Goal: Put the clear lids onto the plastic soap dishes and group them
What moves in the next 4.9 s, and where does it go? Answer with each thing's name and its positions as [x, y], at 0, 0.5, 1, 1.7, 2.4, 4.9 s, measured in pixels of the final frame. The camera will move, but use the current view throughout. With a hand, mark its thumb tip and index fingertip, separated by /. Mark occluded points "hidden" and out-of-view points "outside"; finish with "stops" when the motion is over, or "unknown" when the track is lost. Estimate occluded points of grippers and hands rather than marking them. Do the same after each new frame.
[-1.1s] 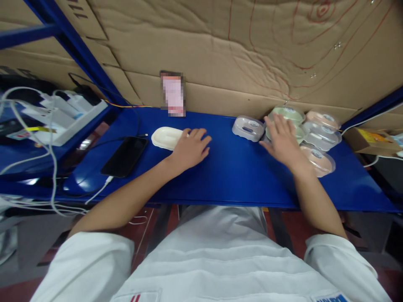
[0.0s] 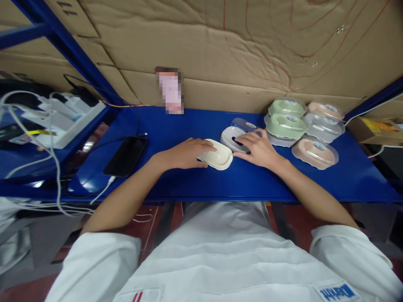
pale gray soap dish tray: [235, 139] [223, 145] [222, 146] [221, 144] [221, 145] [206, 126]
clear plastic lid: [244, 127] [244, 127] [244, 127] [244, 127] [221, 140] [207, 120]
green soap dish with clear lid: [286, 126] [286, 126] [286, 126] [286, 126] [286, 126] [257, 129]
left hand: [208, 166]/[216, 150] [215, 158]/[222, 140] [214, 157]/[220, 147] [217, 153]/[223, 145] [219, 155]/[219, 126] [203, 128]/[204, 117]
right hand: [236, 150]/[235, 141] [230, 156]/[223, 148] [224, 161]/[218, 150] [231, 151]/[224, 144] [236, 143]/[228, 134] [258, 136]/[255, 121]

